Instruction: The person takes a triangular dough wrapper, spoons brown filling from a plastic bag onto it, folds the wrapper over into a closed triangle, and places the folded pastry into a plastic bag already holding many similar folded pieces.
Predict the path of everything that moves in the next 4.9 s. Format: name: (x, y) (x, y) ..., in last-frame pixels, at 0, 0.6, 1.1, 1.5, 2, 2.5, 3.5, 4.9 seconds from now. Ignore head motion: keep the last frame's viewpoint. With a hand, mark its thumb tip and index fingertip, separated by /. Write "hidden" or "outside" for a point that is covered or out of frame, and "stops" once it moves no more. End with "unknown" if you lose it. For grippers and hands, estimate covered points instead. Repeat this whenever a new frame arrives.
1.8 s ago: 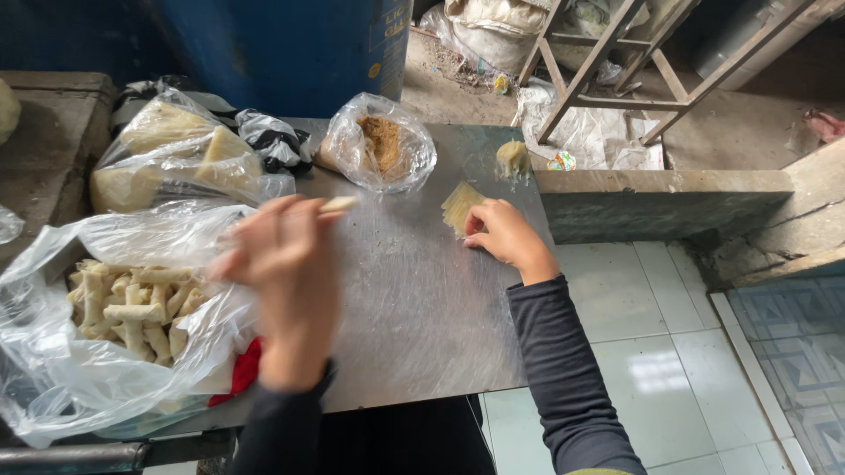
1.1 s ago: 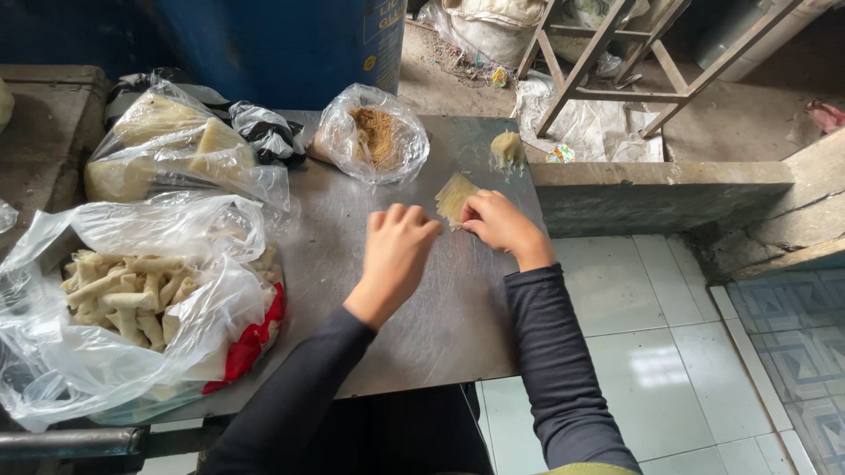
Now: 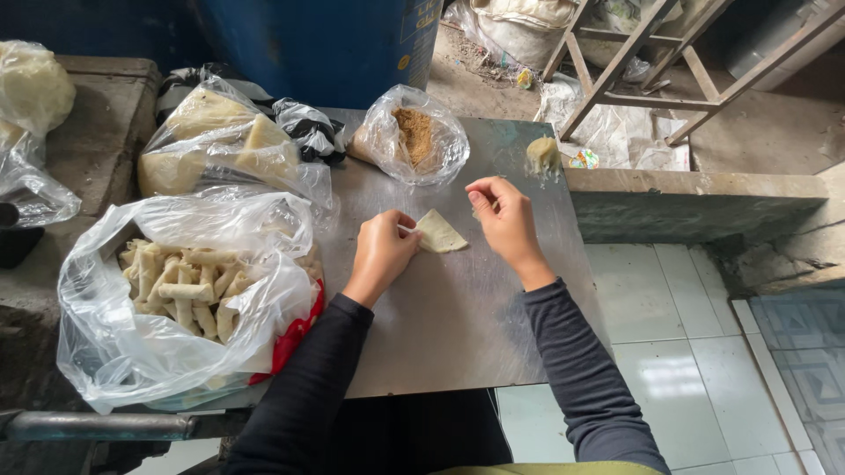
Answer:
small clear plastic spoon: hidden hidden (417, 137) (438, 138) (465, 187) (452, 242) hidden hidden
left hand: (418, 233)/(409, 226) (423, 234)/(413, 224) (427, 232)/(415, 225) (425, 236)/(418, 224) (418, 235)/(416, 222) (418, 235)/(414, 223) (427, 239)/(427, 226) (431, 247)/(429, 244)
right hand: (469, 195)/(469, 194) (431, 171)/(430, 153) (413, 145)/(412, 136) (450, 119)/(443, 125) (506, 180)/(495, 182) (477, 257)/(472, 247) (464, 200)/(470, 189) (441, 251)/(441, 238)

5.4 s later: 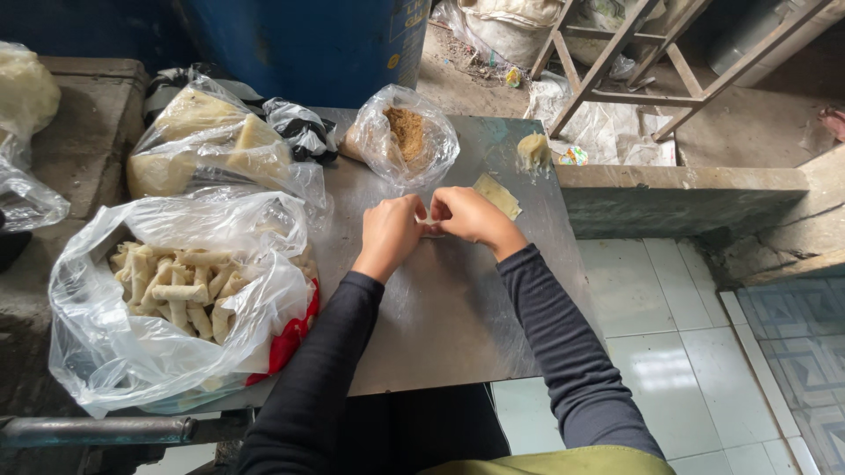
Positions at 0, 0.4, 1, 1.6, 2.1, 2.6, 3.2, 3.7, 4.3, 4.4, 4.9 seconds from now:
triangular dough wrapper: (428, 224) (427, 225) (427, 221) (425, 216) (425, 220) (418, 201) (121, 284) (143, 280) stops
triangular dough wrapper: hidden hidden hidden hidden hidden (478, 198) (477, 198) (495, 186) (430, 225) stops
left hand: (425, 225)/(418, 217) (425, 236)/(420, 233) (423, 230)/(421, 226) (415, 220)/(418, 219) (410, 195)/(396, 191) (425, 201)/(414, 200) (152, 272)/(104, 261) (492, 236)/(488, 214) (417, 225)/(410, 225) (420, 229)/(411, 224) (415, 230)/(413, 218)
right hand: (436, 225)/(439, 217) (440, 233)/(441, 227) (435, 231)/(440, 223) (435, 222)/(438, 216) (433, 199)/(445, 196) (479, 228)/(485, 216) (490, 200)/(490, 200) (516, 164)/(517, 163) (440, 208)/(438, 204) (454, 189)/(453, 184) (423, 183)/(405, 165)

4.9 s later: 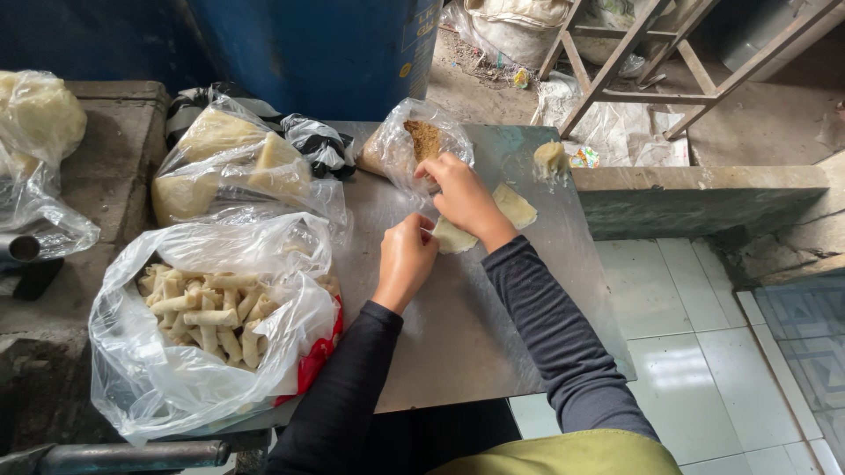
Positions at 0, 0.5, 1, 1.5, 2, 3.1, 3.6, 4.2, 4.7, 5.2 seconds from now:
small clear plastic spoon: hidden (434, 130) (431, 129) (452, 144) (468, 225) (459, 177) (416, 163) stops
left hand: (431, 238)/(428, 227) (431, 237)/(431, 225) (431, 239)/(430, 225) (424, 241)/(422, 225) (419, 246)/(417, 228) (423, 239)/(427, 227) (433, 249)/(432, 232) (433, 244)/(430, 234) (436, 258)/(431, 245) (436, 254)/(431, 242)
right hand: (438, 191)/(420, 174) (436, 128)/(433, 117) (439, 116)/(434, 113) (475, 133)/(462, 134) (514, 220)/(500, 218) (486, 195)/(480, 181) (468, 250)/(477, 239) (466, 246)/(471, 242) (446, 258)/(442, 247) (451, 243)/(444, 238)

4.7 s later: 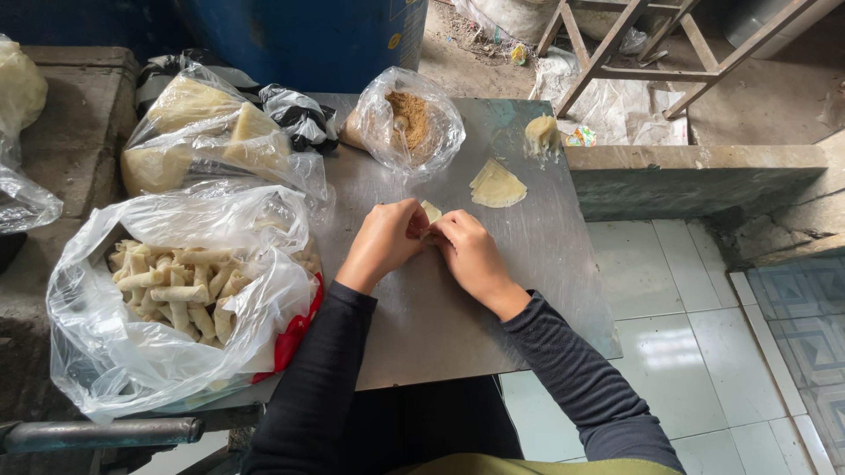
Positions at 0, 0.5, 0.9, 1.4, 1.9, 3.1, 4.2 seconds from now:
triangular dough wrapper: (429, 216) (430, 214) (426, 217) (427, 211) (426, 209) (424, 205) (238, 237)
left hand: (426, 238)/(420, 225) (425, 233)/(420, 221) (425, 218)/(417, 212) (426, 215)/(416, 217) (421, 213)/(418, 208) (421, 208)/(418, 205) (267, 247)/(246, 252)
right hand: (435, 238)/(431, 227) (441, 222)/(434, 218) (436, 212)/(437, 206) (433, 212)/(438, 209) (431, 220)/(437, 211) (428, 207)/(431, 202) (479, 194)/(482, 190)

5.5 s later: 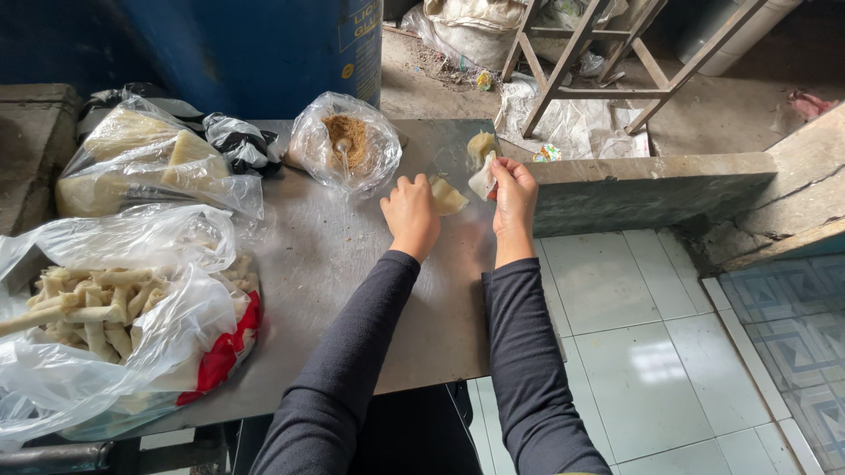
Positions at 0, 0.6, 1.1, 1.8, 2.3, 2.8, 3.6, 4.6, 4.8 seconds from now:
triangular dough wrapper: (445, 199) (428, 210) (360, 231) (372, 235) (369, 234) stops
triangular dough wrapper: (483, 179) (478, 180) (407, 198) (365, 224) stops
small clear plastic spoon: (345, 161) (345, 161) (345, 161) (345, 161) (345, 161) (355, 157) (390, 143) (371, 236) (372, 242)
left hand: (423, 193)/(421, 184) (402, 207)/(404, 199) (332, 231)/(334, 229) (348, 230)/(345, 232) (343, 230)/(341, 234) (336, 231)/(338, 234) stops
right hand: (495, 153)/(493, 153) (492, 157)/(491, 157) (423, 194)/(424, 195) (409, 235)/(410, 223) (404, 202)/(402, 189) (365, 186)/(361, 173) (419, 132)/(412, 136) (411, 236)/(402, 232) (418, 250)/(403, 244)

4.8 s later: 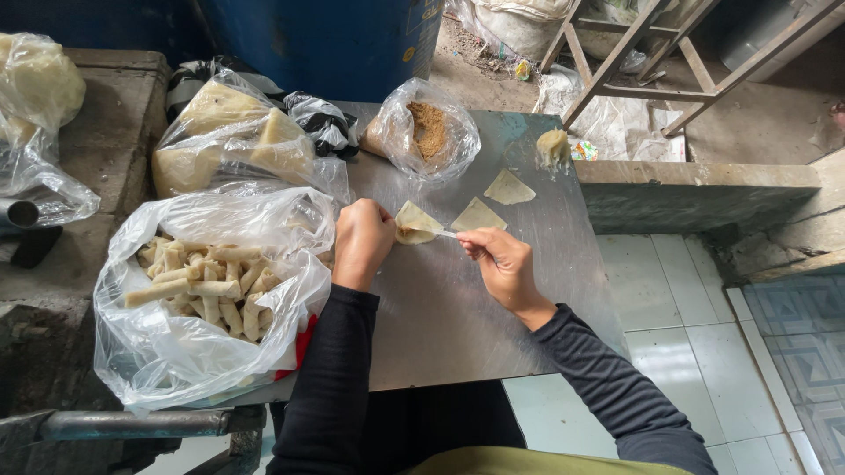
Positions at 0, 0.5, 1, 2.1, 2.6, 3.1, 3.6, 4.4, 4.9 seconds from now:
triangular dough wrapper: (416, 224) (416, 224) (418, 226) (411, 220) (409, 218) (406, 214) stops
small clear plastic spoon: (436, 232) (459, 138) (420, 145) (420, 145) (420, 145) hidden hidden hidden hidden
left hand: (385, 218)/(385, 219) (389, 211)/(390, 214) (403, 226)/(396, 222) (405, 238)/(397, 227) (405, 224)/(396, 225) (394, 216)/(394, 217) (401, 215)/(391, 210) (396, 213)/(393, 207) (396, 192)/(381, 186)
right hand: (475, 243)/(462, 236) (487, 155)/(481, 142) (439, 235)/(448, 225) (418, 236)/(421, 217) (417, 235)/(413, 225) (416, 218)/(417, 213) (408, 214)/(417, 209) (411, 209)/(416, 203) (410, 194)/(421, 194)

